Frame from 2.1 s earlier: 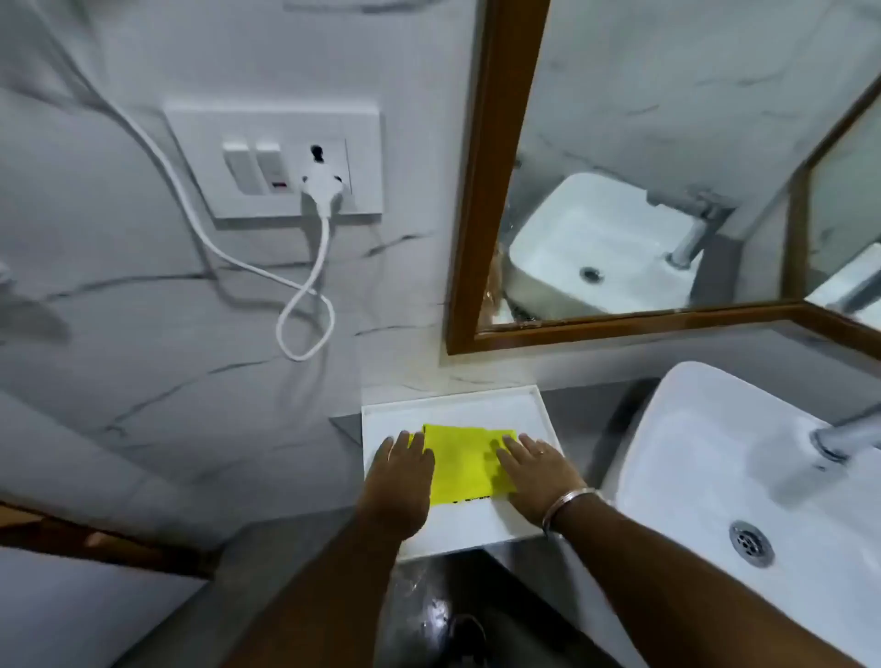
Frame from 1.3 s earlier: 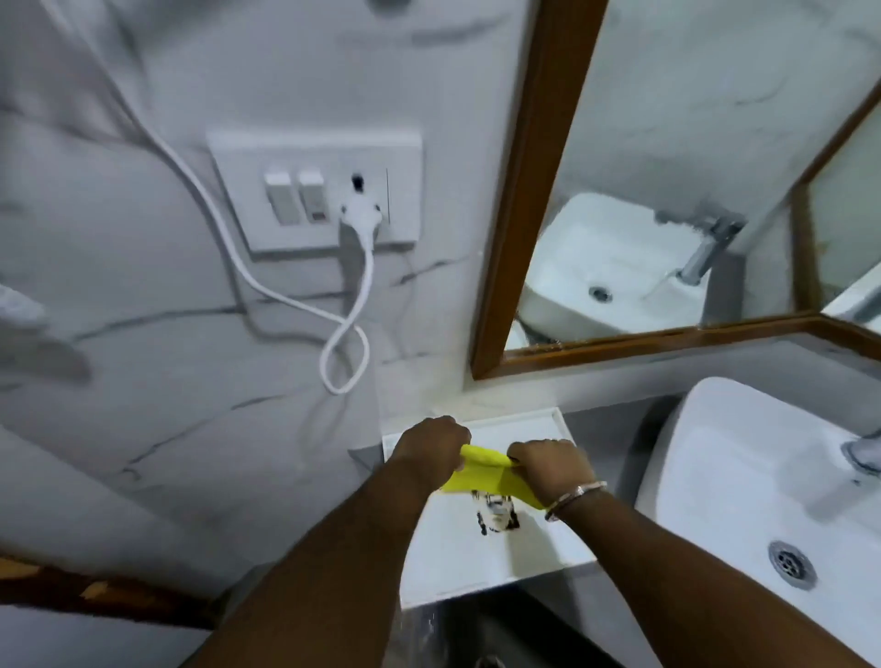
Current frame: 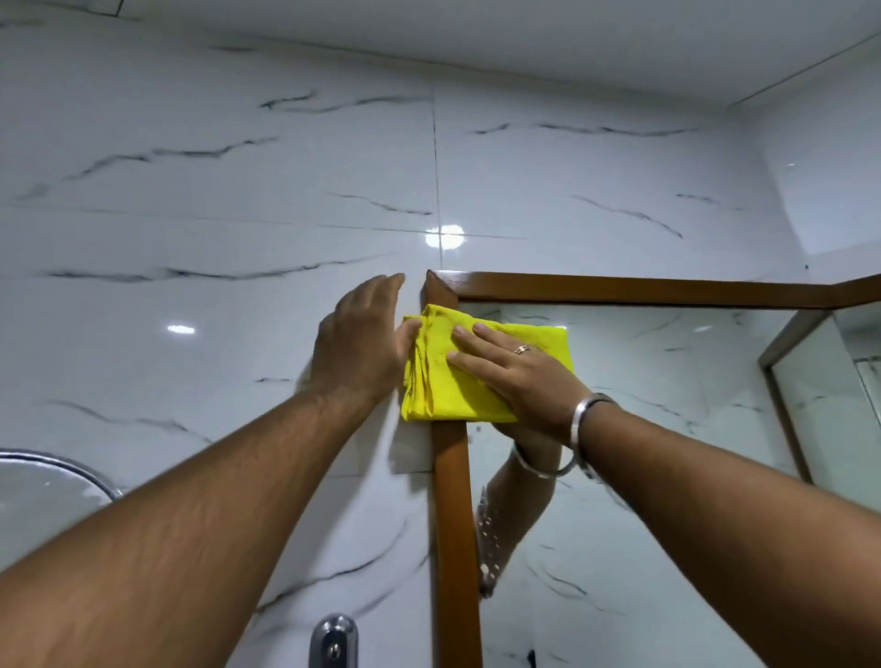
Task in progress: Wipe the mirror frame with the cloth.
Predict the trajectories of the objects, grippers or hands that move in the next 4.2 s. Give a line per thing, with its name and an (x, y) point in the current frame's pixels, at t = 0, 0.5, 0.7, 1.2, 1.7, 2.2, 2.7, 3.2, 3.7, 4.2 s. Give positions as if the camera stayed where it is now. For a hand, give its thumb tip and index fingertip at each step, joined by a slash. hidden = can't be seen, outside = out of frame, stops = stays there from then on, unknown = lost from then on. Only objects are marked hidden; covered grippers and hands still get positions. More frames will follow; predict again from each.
yellow cloth: (475, 368) (480, 323) (488, 494) (482, 361) (480, 344) (486, 350) (488, 403) outside (481, 372) (497, 634)
left hand: (418, 325)/(397, 281) (389, 420)/(371, 359) (390, 418)/(370, 356) (388, 420)/(370, 356) (386, 420)/(369, 358) (386, 422)/(368, 360) (385, 424)/(367, 359) (403, 532)/(380, 455) stops
right hand: (494, 396)/(459, 354) (469, 352)/(469, 302) (469, 537)/(470, 470) (464, 388)/(471, 337) (467, 360)/(471, 304) (473, 364)/(480, 308) (475, 414)/(476, 357) outside/(477, 657) (477, 390)/(474, 332) outside/(479, 589)

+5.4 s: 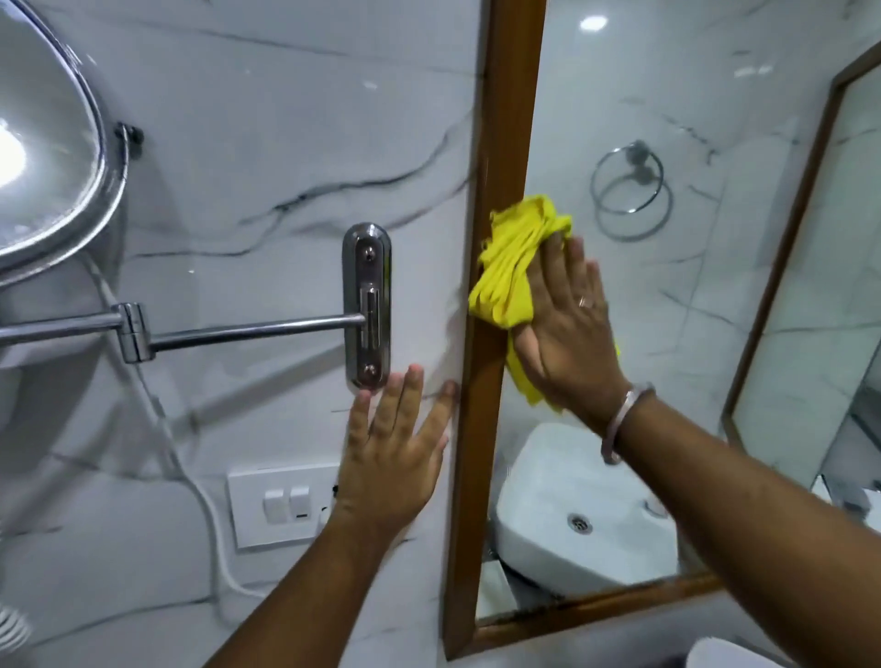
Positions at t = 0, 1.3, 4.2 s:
yellow cloth: (527, 287) (510, 508) (587, 554)
left hand: (437, 426)/(442, 376) (436, 455)/(439, 394) (439, 442)/(450, 390)
right hand: (517, 321)/(532, 250) (488, 543)/(508, 493) (568, 548)/(615, 568)

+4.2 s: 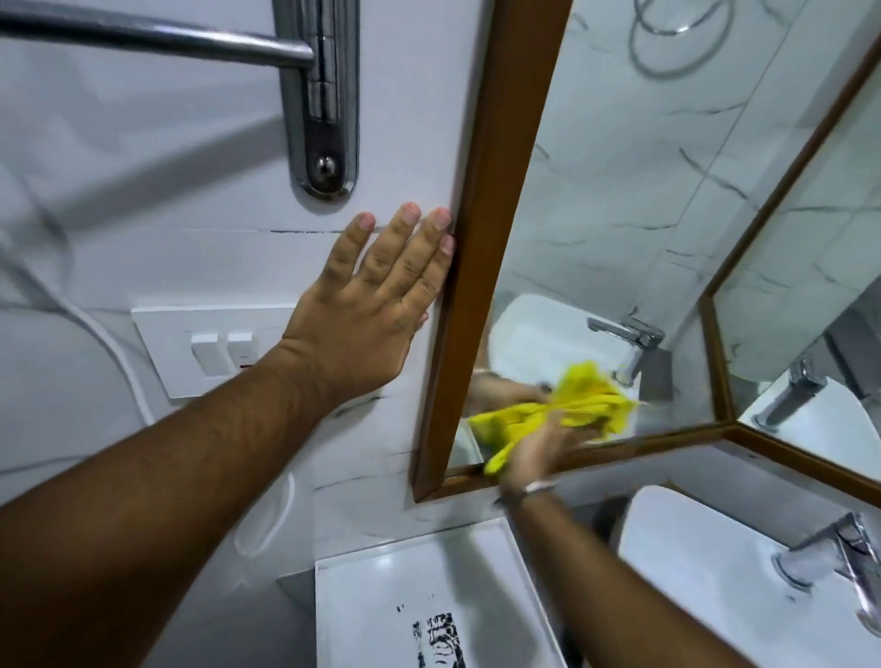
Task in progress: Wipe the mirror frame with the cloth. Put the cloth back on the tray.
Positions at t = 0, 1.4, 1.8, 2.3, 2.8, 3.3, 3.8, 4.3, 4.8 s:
yellow cloth: (564, 417) outside (477, 451) (683, 406) (463, 457) (464, 464) (445, 663) (428, 662) (428, 662)
left hand: (423, 289)/(442, 219) (441, 266)/(459, 33) (410, 375)/(435, 210) (441, 357)/(428, 208) (447, 366)/(438, 206) (414, 372)/(442, 271) outside/(426, 599) outside (426, 662)/(415, 593)
right hand: (547, 411)/(590, 430) outside (441, 467)/(463, 428) (700, 391)/(675, 379) (413, 484)/(465, 441) (467, 528)/(465, 447) (502, 653)/(459, 646) outside/(457, 661) (449, 665)/(460, 604)

